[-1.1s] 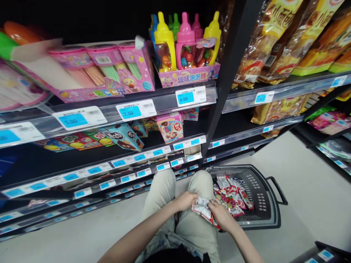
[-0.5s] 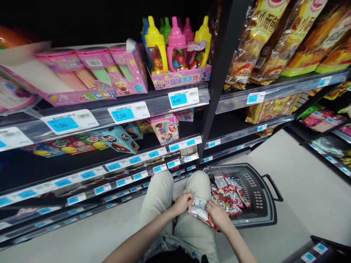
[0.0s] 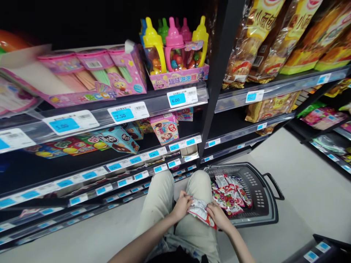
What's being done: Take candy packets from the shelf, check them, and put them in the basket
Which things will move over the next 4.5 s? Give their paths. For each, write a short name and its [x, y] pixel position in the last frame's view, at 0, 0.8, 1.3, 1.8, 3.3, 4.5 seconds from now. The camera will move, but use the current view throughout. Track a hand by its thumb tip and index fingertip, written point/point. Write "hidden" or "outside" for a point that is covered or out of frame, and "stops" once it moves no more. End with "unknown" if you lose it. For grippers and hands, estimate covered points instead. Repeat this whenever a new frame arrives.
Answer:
red and white candy packet: [202, 212] [200, 216] [199, 216] [201, 215] [196, 216] [201, 224]
left hand: [192, 200]/[192, 204] [192, 205]/[191, 207] [192, 205]/[189, 208] [191, 206]/[187, 205] [180, 186]/[178, 198] [185, 190]/[185, 199]
right hand: [205, 207]/[206, 214] [212, 218]/[207, 217] [211, 216]/[208, 219] [211, 211]/[212, 214] [217, 231]/[212, 212] [220, 232]/[215, 231]

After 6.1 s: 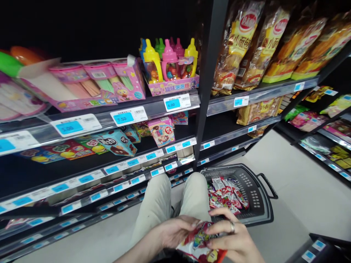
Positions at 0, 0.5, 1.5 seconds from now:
red and white candy packet: [201, 244] [204, 213] [197, 216]
left hand: [197, 228]/[205, 226] [188, 194]/[192, 197] [187, 188]/[186, 195]
right hand: [215, 248]/[207, 249] [217, 211]/[213, 205] [209, 226]/[206, 221]

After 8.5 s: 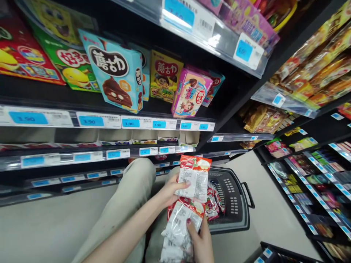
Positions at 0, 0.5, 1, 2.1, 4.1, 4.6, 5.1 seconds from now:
red and white candy packet: [194, 179] [182, 166] [189, 173] [212, 197] [224, 220] [217, 221] [215, 219]
red and white candy packet: [184, 223] [183, 236] [186, 244] stops
bunch of red and white candy packets: [175, 237] [179, 209] [171, 232] stops
left hand: [191, 186]/[192, 175] [180, 172]/[181, 164] [188, 187]/[188, 171] [192, 198]/[195, 182] [207, 213]/[206, 203] [196, 197]/[190, 182] [211, 218]/[214, 204]
right hand: [190, 220]/[196, 207] [194, 241]/[203, 221] [217, 247]/[213, 229] [229, 209]/[228, 197] unknown

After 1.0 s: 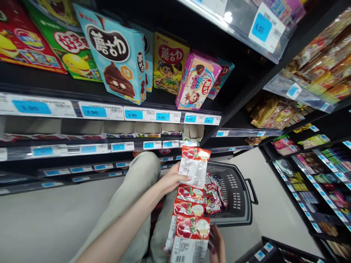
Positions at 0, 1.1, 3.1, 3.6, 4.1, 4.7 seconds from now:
red and white candy packet: [194, 167] [218, 192] [231, 216] [223, 217] stops
left hand: [192, 181]/[193, 165] [198, 192]/[201, 176] [213, 208]/[212, 198] [201, 192]/[195, 176] [217, 213]/[220, 199] [216, 202]/[218, 202]
right hand: [221, 241]/[217, 223] [236, 205]/[235, 193] unknown

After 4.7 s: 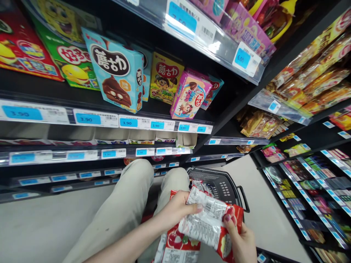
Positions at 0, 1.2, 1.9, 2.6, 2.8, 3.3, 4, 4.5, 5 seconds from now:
red and white candy packet: [211, 223] [203, 205] [204, 208] [206, 211] [207, 212] [206, 213] [206, 211] [224, 221] hidden
red and white candy packet: [182, 248] [182, 248] [182, 248] [182, 248] [182, 248] [182, 248] [182, 248] [185, 252] outside
left hand: [205, 209]/[208, 209] [193, 186]/[198, 186] [193, 186]/[197, 185] [195, 189]/[199, 190] [199, 200]/[201, 192] [201, 210]/[203, 203] [195, 197]/[199, 197] [188, 240]/[192, 219] outside
right hand: [225, 215]/[219, 218] [227, 216]/[233, 202] [228, 222]/[229, 211] [231, 222]/[229, 219] [232, 219]/[230, 225] [226, 214]/[220, 215] [224, 207]/[218, 204] [227, 214]/[226, 219] [216, 211]/[215, 215]

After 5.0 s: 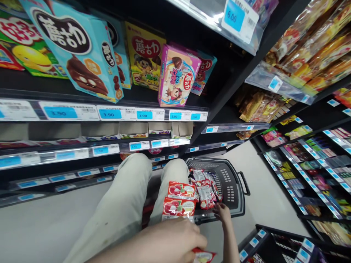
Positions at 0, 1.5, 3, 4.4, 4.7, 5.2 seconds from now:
red and white candy packet: [201, 256] [219, 226] [209, 215] [202, 209] [204, 213] [202, 212]
left hand: [195, 254]/[199, 261] [200, 212]/[206, 195] [196, 207]/[202, 200] [187, 198]/[186, 196] [186, 196]/[187, 197] [189, 197]/[186, 204]
right hand: [216, 197]/[216, 201] [235, 239]/[238, 209] [223, 220]/[222, 212] [225, 212]/[218, 212] [230, 219]/[222, 216] [218, 220]/[217, 214]

